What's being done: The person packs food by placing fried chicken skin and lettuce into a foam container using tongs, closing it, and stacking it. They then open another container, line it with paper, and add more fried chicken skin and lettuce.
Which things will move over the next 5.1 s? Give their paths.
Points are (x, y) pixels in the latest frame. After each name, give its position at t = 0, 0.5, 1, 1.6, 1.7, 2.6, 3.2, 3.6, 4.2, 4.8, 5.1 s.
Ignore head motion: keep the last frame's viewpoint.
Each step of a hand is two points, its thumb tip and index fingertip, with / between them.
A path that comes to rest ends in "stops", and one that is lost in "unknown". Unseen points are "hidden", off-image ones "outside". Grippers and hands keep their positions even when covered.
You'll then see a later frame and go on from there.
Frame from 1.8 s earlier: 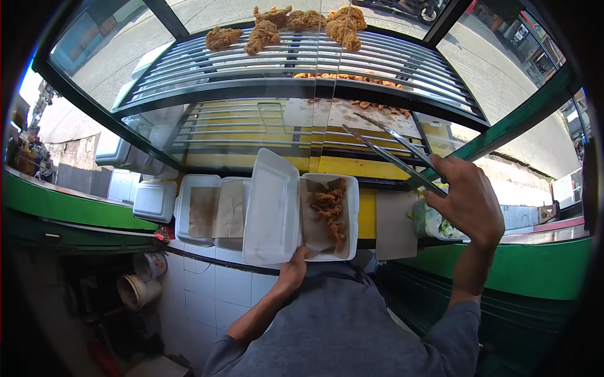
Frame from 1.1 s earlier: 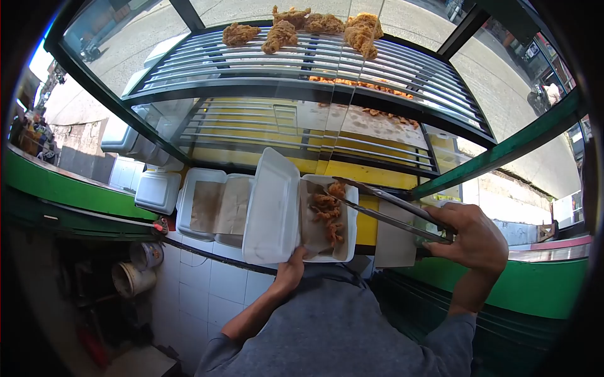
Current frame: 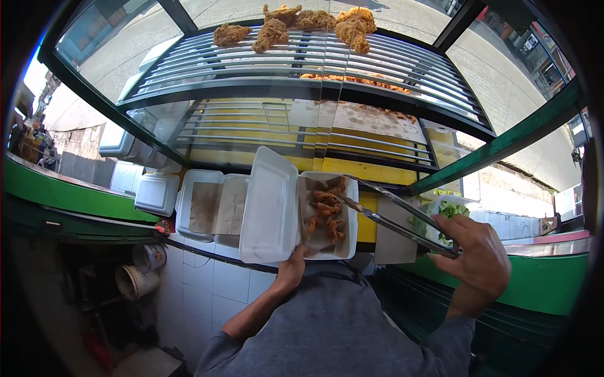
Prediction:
white foam clamshell container: (298, 211) (303, 215) (300, 220) (268, 229) (265, 229) (301, 224) (325, 223) (339, 228) (336, 227) (332, 224) (343, 227)
metal tongs: (401, 217) (386, 236) (377, 208) (181, 166) (178, 167) (328, 142) (432, 241) (432, 254) (426, 240) (423, 242) (469, 235)
left hand: (304, 248)/(307, 252) (306, 248)/(313, 254) (304, 252)/(309, 259) (276, 267)/(278, 264) (272, 267)/(274, 263) (295, 262)/(301, 257) (328, 250)/(324, 241) (340, 256)/(334, 247) (332, 255)/(332, 252) (329, 253)/(332, 253) (347, 267)/(341, 272)
right hand: (439, 260)/(439, 221) (422, 264)/(421, 240) (422, 239)/(419, 210) (235, 162)/(211, 137) (235, 160)/(220, 137) (386, 171)/(406, 138) (469, 266)/(468, 239) (459, 267)/(453, 246) (459, 261)/(458, 236) (454, 268)/(456, 242) (492, 268)/(499, 243)

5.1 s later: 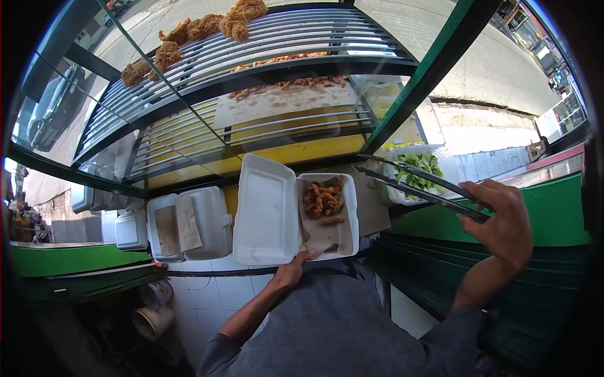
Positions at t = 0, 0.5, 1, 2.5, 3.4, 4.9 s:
white foam clamshell container: (296, 213) (320, 210) (328, 207) (330, 204) stops
metal tongs: (423, 186) (460, 178) (460, 186) (456, 210) (440, 220) (449, 171)
small lettuce leaf: hidden hidden (429, 166) (353, 215) hidden hidden
bunch of green lettuce: hidden hidden hidden (407, 178) (353, 224) (352, 222)
left hand: (311, 252)/(310, 258) (336, 246)/(331, 247) (340, 244)/(335, 250) (341, 238)/(335, 245) stops
right hand: (465, 218)/(466, 186) (486, 203)/(490, 183) (482, 212)/(485, 198) (479, 243)/(482, 221) (472, 249)/(476, 224) (485, 186)/(482, 167)

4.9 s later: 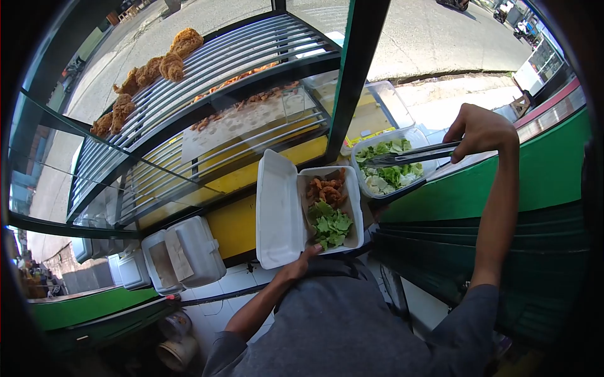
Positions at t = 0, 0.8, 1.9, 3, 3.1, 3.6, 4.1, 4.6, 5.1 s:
white foam clamshell container: (306, 209) (305, 211) (305, 210) (304, 208) (304, 209) (305, 208) (299, 212) (255, 229) (226, 254)
metal tongs: (415, 155) (423, 151) (409, 177) (417, 163) (419, 148) (424, 157) (361, 230) (315, 227) (337, 64)
bunch of green lettuce: (330, 225) (332, 227) (329, 228) (328, 235) (325, 236) (323, 238) (305, 242) (281, 253) (251, 274)
bunch of pale lettuce pieces: (377, 182) (376, 173) (341, 209) (329, 215) (328, 215) (330, 215) (317, 220) (289, 223) (265, 247)
left hand: (317, 243)/(319, 247) (319, 246)/(320, 251) (318, 245)/(322, 249) (315, 252)/(316, 249) (313, 247)/(317, 248) (319, 248)/(322, 247) (303, 256)/(311, 252) (286, 266)/(287, 257) (258, 287)/(255, 273)
right hand: (459, 161)/(452, 141) (471, 152)/(461, 128) (463, 177)/(444, 150) (468, 170)/(458, 143) (461, 159)/(453, 135) (469, 166)/(459, 146) (411, 227)/(399, 208) (363, 222)/(348, 203) (302, 121)/(320, 98)

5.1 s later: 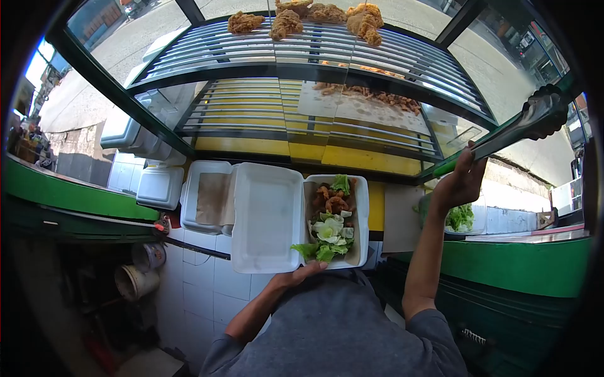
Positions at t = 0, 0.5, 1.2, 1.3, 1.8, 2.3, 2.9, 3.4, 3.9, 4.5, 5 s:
white foam clamshell container: (302, 220) (274, 215) (269, 217) (269, 216) (268, 219) (266, 230) (262, 235) (270, 231) (280, 226) (314, 208) (337, 207)
metal tongs: (505, 135) (487, 126) (397, 174) (389, 197) (379, 168) (374, 168) hidden hidden hidden hidden hidden
sliding glass door: (415, 104) (415, 104) (415, 104) (415, 104) (415, 104) (415, 104) (280, 96) (339, 97) (383, 105) (372, 97) (372, 97)
bunch of green lettuce: (319, 250) (294, 245) (288, 246) (288, 245) (287, 247) (285, 259) (283, 262) (286, 261) (293, 257) (318, 232) (322, 233)
bunch of pale lettuce pieces: (331, 230) (303, 227) (297, 226) (297, 225) (296, 229) (294, 240) (291, 243) (297, 242) (305, 239) (328, 219) (332, 219)
left hand: (324, 265)/(320, 250) (291, 252)/(293, 245) (285, 253)/(290, 243) (285, 251)/(290, 242) (282, 257)/(291, 248) (282, 268)/(288, 258) (281, 271)/(283, 259) (285, 270)/(288, 257) (292, 269)/(294, 256) (319, 238)/(316, 234) (347, 253)/(335, 210)
right hand: (470, 152)/(477, 143) (450, 136)/(454, 130) (366, 209)/(378, 194) (370, 231)/(381, 220) (379, 177)/(394, 161) (374, 164)/(379, 158) (318, 105)/(320, 70) (408, 120)/(442, 102) (425, 167)/(440, 153) (359, 223)/(353, 218) (361, 223)/(356, 220)

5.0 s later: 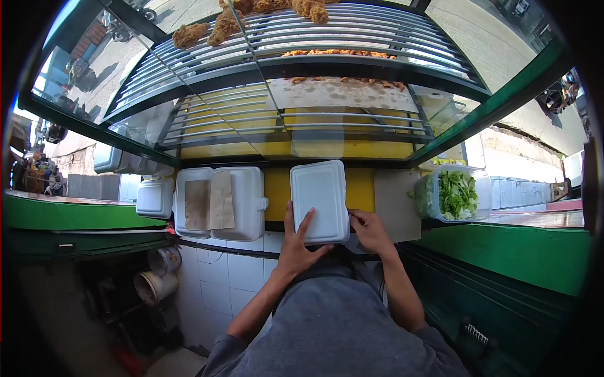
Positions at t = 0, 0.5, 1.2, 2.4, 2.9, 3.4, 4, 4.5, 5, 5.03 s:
white foam clamshell container: (319, 203) (300, 208) (316, 206) (350, 209) (337, 221) (231, 289) (147, 253) (140, 198) (142, 193) (142, 193)
bunch of green lettuce: (308, 230) (312, 230) (329, 229) hidden hidden hidden hidden hidden hidden hidden
bunch of pale lettuce pieces: (317, 214) (322, 213) (336, 213) hidden hidden hidden hidden hidden hidden hidden
left hand: (333, 249)/(313, 207) (316, 239)/(303, 231) (324, 238)/(316, 232) (359, 250)/(340, 218) (319, 238)/(296, 224) (197, 298)/(211, 274) (130, 254)/(139, 248) (125, 194)/(135, 197) (125, 187)/(136, 187) (125, 186)/(136, 186)
right hand: (347, 216)/(343, 213) (437, 137)/(436, 132) (450, 131)/(451, 126) (372, 219)/(376, 209) (363, 232)/(365, 210) (230, 292)/(228, 266) (149, 259)/(151, 231) (138, 204)/(149, 184) (142, 197)/(154, 179) (142, 196)/(154, 179)

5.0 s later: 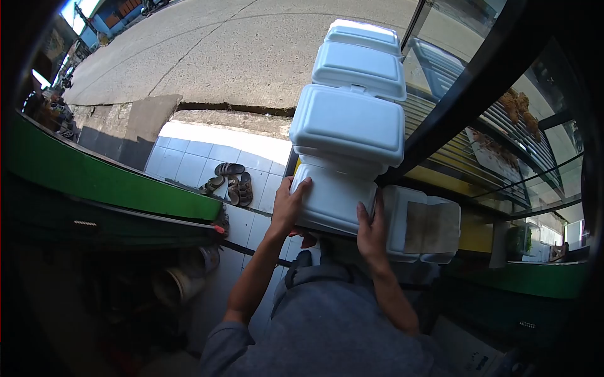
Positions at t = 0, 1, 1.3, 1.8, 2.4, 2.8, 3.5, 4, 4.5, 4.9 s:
brown paper sheet: (432, 228) (433, 225) (436, 225) (407, 228) (385, 233) (385, 241) (376, 217) hidden hidden hidden
nested open white foam containers: (422, 225) (422, 225) (422, 225) (422, 225) (441, 229) (452, 231) (432, 222) (422, 226) (413, 224) (412, 223)
left hand: (308, 179)/(299, 181) (308, 253)/(309, 253) (351, 273)/(352, 265) (380, 259)/(371, 248) (374, 255)/(376, 254) (367, 247)/(365, 252) (374, 231)/(362, 233) (386, 253)/(377, 248) (375, 253)/(368, 239) (377, 260)/(367, 243)
right hand: (361, 205)/(378, 187) (409, 242)/(417, 227) (417, 243)/(421, 229) (411, 265)/(411, 258) (440, 264)/(446, 240) (447, 267)/(459, 241) (425, 265)/(446, 247) (415, 270)/(425, 252) (407, 265)/(413, 246) (400, 260)/(402, 242)

